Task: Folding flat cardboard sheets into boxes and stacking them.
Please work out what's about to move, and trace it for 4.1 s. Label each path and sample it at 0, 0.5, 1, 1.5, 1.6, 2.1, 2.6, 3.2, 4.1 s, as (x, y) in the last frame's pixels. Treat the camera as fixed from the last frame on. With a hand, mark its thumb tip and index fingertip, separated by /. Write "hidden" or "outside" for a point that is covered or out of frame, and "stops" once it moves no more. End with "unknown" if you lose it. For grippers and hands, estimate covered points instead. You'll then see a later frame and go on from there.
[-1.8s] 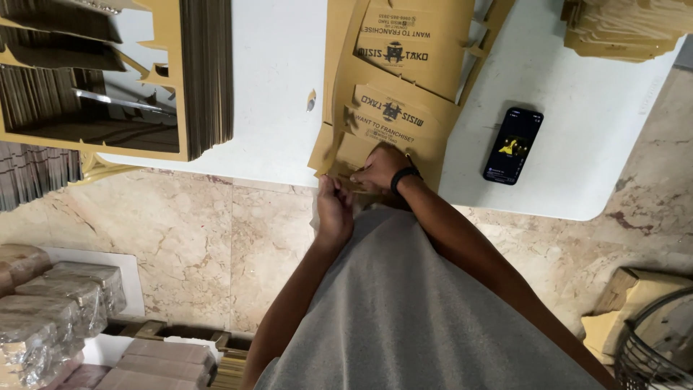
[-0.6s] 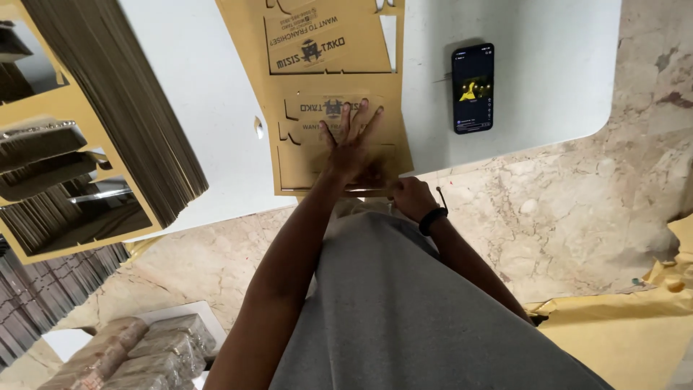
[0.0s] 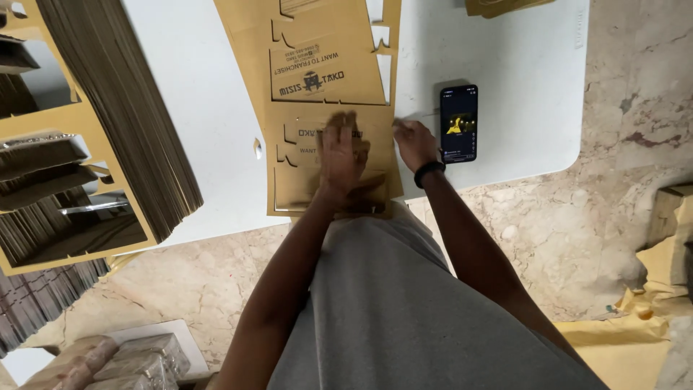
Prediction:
bunch of printed box blanks: (334, 157) (330, 153) (325, 149) (323, 147) (324, 146) (324, 148) (327, 152) (327, 147) (317, 139)
left hand: (368, 146)/(354, 109) (374, 131)/(320, 90) (372, 128)/(316, 87) (369, 127)/(317, 85) (367, 128)/(317, 86) (380, 133)/(318, 87) (373, 142)/(327, 94) (366, 135)/(324, 98) (354, 125)/(320, 94)
right hand: (391, 127)/(399, 129) (381, 125)/(392, 123) (380, 125)/(390, 122) (372, 112)/(376, 122) (372, 116)/(381, 131) (391, 143)/(392, 136) (381, 154)/(387, 148) (375, 157)/(387, 157) (372, 161)/(383, 167)

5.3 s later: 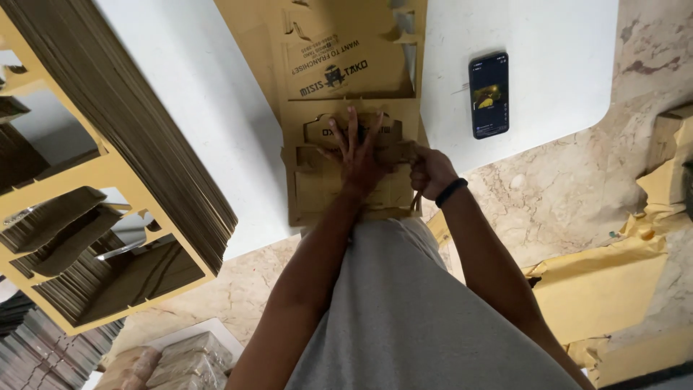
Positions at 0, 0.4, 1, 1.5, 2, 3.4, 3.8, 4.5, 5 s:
die-cut cardboard offcut frames: (352, 108) (348, 109) (354, 105) (363, 105) (367, 108) (401, 130) (258, 297) outside outside
bunch of printed box blanks: (353, 157) (350, 160) (352, 156) (359, 157) (374, 147) stops
left hand: (396, 160)/(377, 112) (386, 147)/(354, 112) (392, 137)/(356, 108) (387, 140)/(358, 112) (328, 126)/(315, 93) (370, 170)/(373, 129) (168, 367)/(113, 385) outside outside
right hand: (410, 144)/(411, 157) (410, 135)/(423, 138) (413, 131)/(412, 128) (418, 120)/(422, 137) (421, 129)/(424, 145) (434, 146)/(467, 80) (363, 239)/(388, 204) outside outside

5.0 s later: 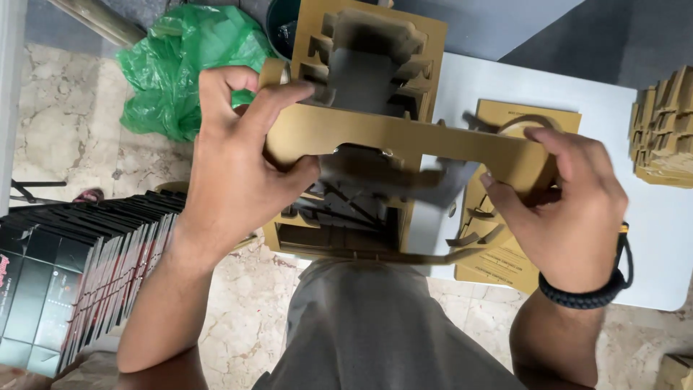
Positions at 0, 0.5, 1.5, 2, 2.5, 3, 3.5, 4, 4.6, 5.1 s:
die-cut cardboard offcut frames: (403, 136) (354, 133) (344, 137) stops
bunch of printed box blanks: (514, 238) (514, 238) (549, 231) (513, 228) (510, 228) (497, 235) (499, 245) (515, 251) (538, 240) (538, 253)
left hand: (303, 158)/(305, 93) (307, 148)/(302, 103) (343, 160)/(322, 99) (494, 246)/(489, 215) (504, 248)/(476, 221) (479, 248)/(465, 230) (488, 263)/(467, 251) (524, 264)/(491, 242) (514, 247)/(505, 236) (516, 248)/(505, 220)
right hand: (493, 176)/(534, 134) (402, 161)/(422, 126) (481, 198)/(497, 186) (503, 251)/(519, 239) (564, 265)/(583, 251) (529, 279)/(548, 268) (537, 276)/(546, 273) (552, 277)/(558, 270) (577, 262)/(584, 262) (576, 259)/(601, 235)

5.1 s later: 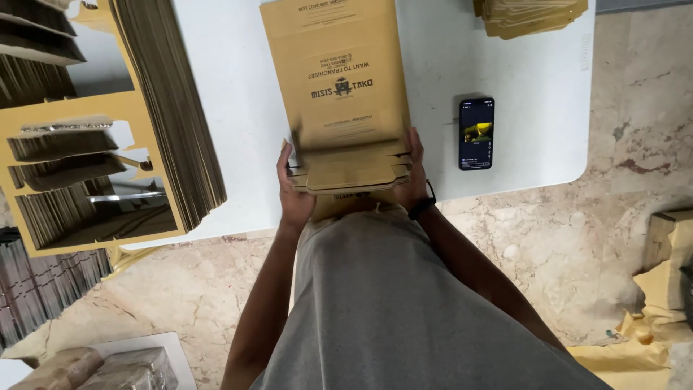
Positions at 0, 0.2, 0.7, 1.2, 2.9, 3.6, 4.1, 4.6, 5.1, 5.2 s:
bunch of printed box blanks: (349, 171) (351, 168) (355, 163) (382, 126) outside hidden hidden hidden hidden hidden
left hand: (322, 173)/(290, 148) (315, 170)/(301, 164) (317, 172)/(305, 164) (297, 151)/(288, 136) (300, 211)/(300, 203) (318, 210)/(317, 206) (317, 208)/(308, 203) (314, 204)/(308, 202) (324, 201)/(315, 200) (318, 202)/(310, 200)
right hand: (400, 164)/(416, 128) (404, 167)/(397, 140) (393, 165)/(401, 153) (503, 170)/(507, 122) unknown

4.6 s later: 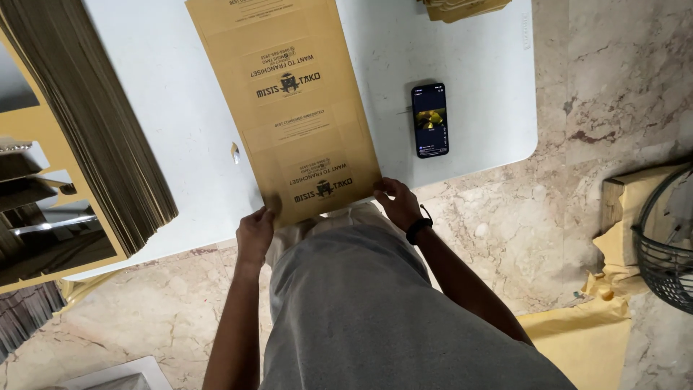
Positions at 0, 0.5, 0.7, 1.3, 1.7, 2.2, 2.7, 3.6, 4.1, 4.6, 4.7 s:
printed foil-backed cardboard sheets: (295, 108) (294, 104) (296, 104) (290, 99) (297, 110) (293, 100) (287, 98) (284, 108) (279, 103) (280, 97) (280, 96)
left hand: (272, 209)/(267, 207) (282, 205)/(274, 205) (276, 206)/(269, 205) (236, 170)/(229, 156) (241, 111)/(230, 103) (234, 105)/(237, 112) (272, 188)/(262, 180) (267, 189)/(264, 189) (273, 180)/(265, 184) stops
right hand: (372, 191)/(383, 180) (369, 186)/(382, 177) (369, 184)/(381, 177) (380, 146)/(376, 115) (341, 50)/(348, 60) (341, 53)/(351, 62) (368, 173)/(374, 145) (269, 171)/(284, 184) (255, 167)/(272, 175) (254, 181)/(280, 188) (256, 181)/(280, 188)

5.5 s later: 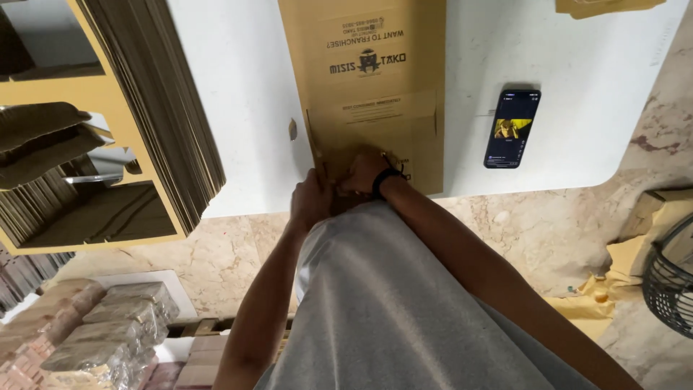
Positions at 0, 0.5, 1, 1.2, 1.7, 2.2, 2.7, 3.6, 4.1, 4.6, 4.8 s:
left hand: (332, 178)/(320, 182) (332, 171)/(324, 176) (342, 176)/(324, 168) (339, 175)/(326, 169) (326, 164)/(313, 171) (321, 162)/(318, 170) (327, 165)/(322, 162) (334, 151)/(328, 167) (339, 159)/(316, 148) (340, 167)/(314, 157) (347, 190)/(317, 169)
right hand: (340, 181)/(351, 184) (350, 179)/(353, 180) (348, 169)/(351, 174) (346, 168)/(352, 173) (340, 172)/(348, 177) (331, 161)/(346, 180) (338, 154)/(342, 167) (345, 167)/(349, 173) (346, 157)/(347, 162) (341, 166)/(347, 173) (401, 150)/(405, 161)

